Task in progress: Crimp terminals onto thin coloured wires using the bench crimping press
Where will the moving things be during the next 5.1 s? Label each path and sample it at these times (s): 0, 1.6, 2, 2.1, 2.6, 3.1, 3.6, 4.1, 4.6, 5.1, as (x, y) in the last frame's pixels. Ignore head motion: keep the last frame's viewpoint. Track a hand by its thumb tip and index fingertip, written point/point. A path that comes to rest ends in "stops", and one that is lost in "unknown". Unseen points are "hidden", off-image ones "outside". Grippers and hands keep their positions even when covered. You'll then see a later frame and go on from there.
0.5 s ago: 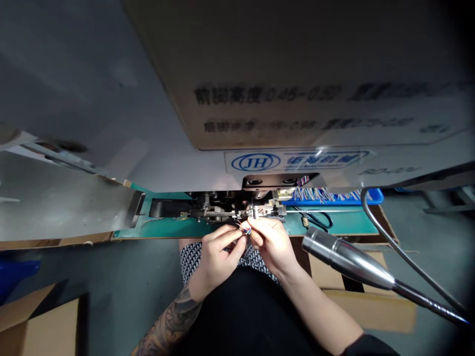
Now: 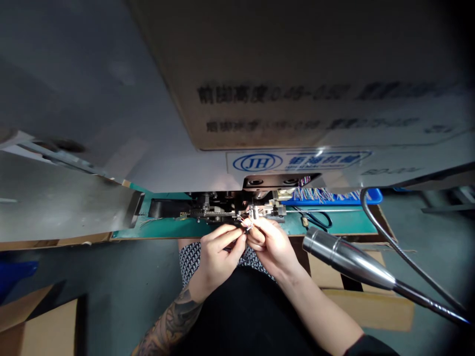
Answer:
short black cable with coloured wires: hidden hidden (166, 219) (167, 218) (229, 255) (245, 250) (246, 243) (245, 229) (243, 229) (244, 236)
left hand: (242, 234)/(249, 232) (226, 249)/(228, 251) (171, 218)/(168, 217) (170, 219)/(168, 218) (222, 259)/(224, 266) (235, 253)/(232, 261) (237, 244)/(238, 250) (239, 232)/(242, 238) (235, 233)/(240, 239) (242, 238)/(236, 246)
right hand: (249, 214)/(265, 240) (348, 188)/(356, 196) unknown

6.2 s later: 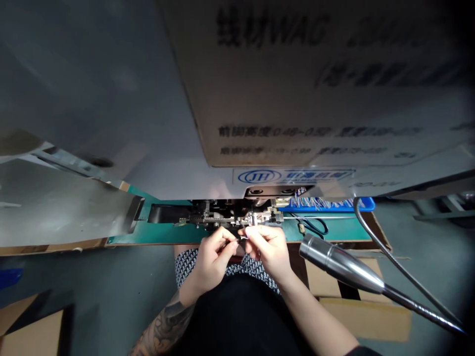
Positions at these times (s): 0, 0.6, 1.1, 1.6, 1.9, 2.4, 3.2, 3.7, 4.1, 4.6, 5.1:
right hand: (244, 225)/(238, 237) (246, 224)/(240, 234) (247, 220)/(246, 241) (241, 225)/(244, 244) (244, 224)/(238, 233) (248, 238)/(241, 237) (247, 223)/(248, 238) (246, 223)/(247, 237) (244, 233)/(241, 244) (245, 228)/(240, 239) (245, 220)/(243, 235)

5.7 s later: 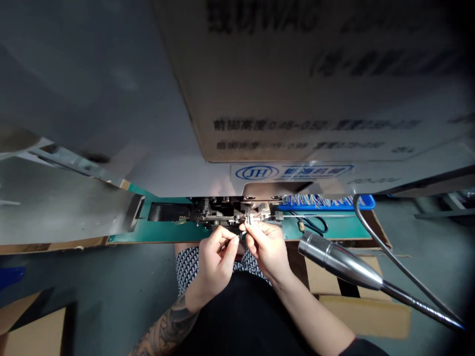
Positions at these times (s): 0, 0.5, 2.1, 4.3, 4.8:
short black cable with coloured wires: (241, 235) (236, 250) hidden hidden hidden
left hand: (237, 238)/(237, 247) (240, 255)/(238, 256) (288, 314)/(285, 330) unknown
right hand: (244, 217)/(239, 231) (243, 267)/(252, 271) outside (263, 238)/(263, 235) (241, 250)/(237, 251)

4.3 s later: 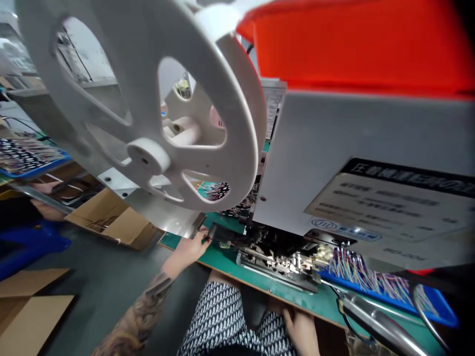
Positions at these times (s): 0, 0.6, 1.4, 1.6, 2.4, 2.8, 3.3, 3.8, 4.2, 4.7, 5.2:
short black cable with coloured wires: hidden (260, 307) (274, 293) (274, 290) (274, 276) (274, 283) (276, 280) stops
right hand: (286, 306)/(285, 303) (273, 297)/(264, 300) (282, 289)/(277, 296) (281, 289)/(278, 293) (281, 265)/(278, 286) (280, 271)/(273, 291) (287, 282)/(279, 278) (282, 268)/(277, 281) (276, 271)/(270, 283) (285, 269)/(275, 280) (283, 266)/(273, 276)

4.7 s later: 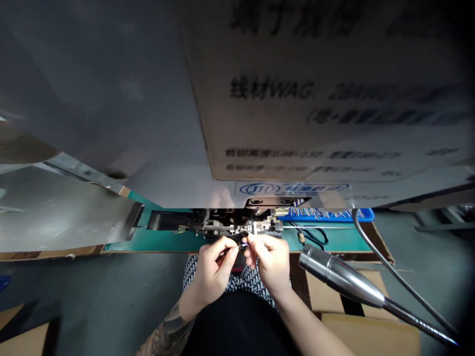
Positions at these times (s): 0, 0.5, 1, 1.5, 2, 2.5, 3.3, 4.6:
short black cable with coloured wires: (241, 245) (241, 243) (241, 247) (240, 248) (242, 241) (242, 246) (239, 262) (244, 267)
left hand: (236, 247)/(235, 260) (235, 246)/(237, 254) (237, 246)/(231, 265) (236, 246)/(228, 263) (236, 243)/(234, 256) (235, 248)/(236, 260) (235, 261)/(231, 278) (242, 266)/(251, 262)
right hand: (248, 233)/(241, 245) (246, 229)/(239, 241) (247, 236)/(244, 244) (244, 247)/(242, 249) (246, 233)/(248, 247) (248, 236)/(248, 245) (242, 266)/(242, 259) (245, 262)/(241, 264)

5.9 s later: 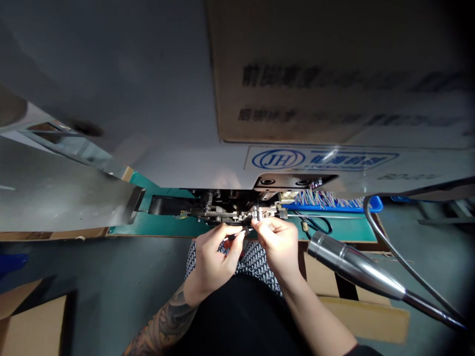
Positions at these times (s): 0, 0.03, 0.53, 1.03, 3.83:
left hand: (239, 234)/(242, 232) (239, 234)/(242, 232) (239, 233)/(243, 232) (238, 241)/(240, 247) (175, 227)/(177, 230)
right hand: (252, 217)/(262, 239) (252, 217)/(262, 239) (252, 216)/(262, 240) (252, 231)/(252, 235) unknown

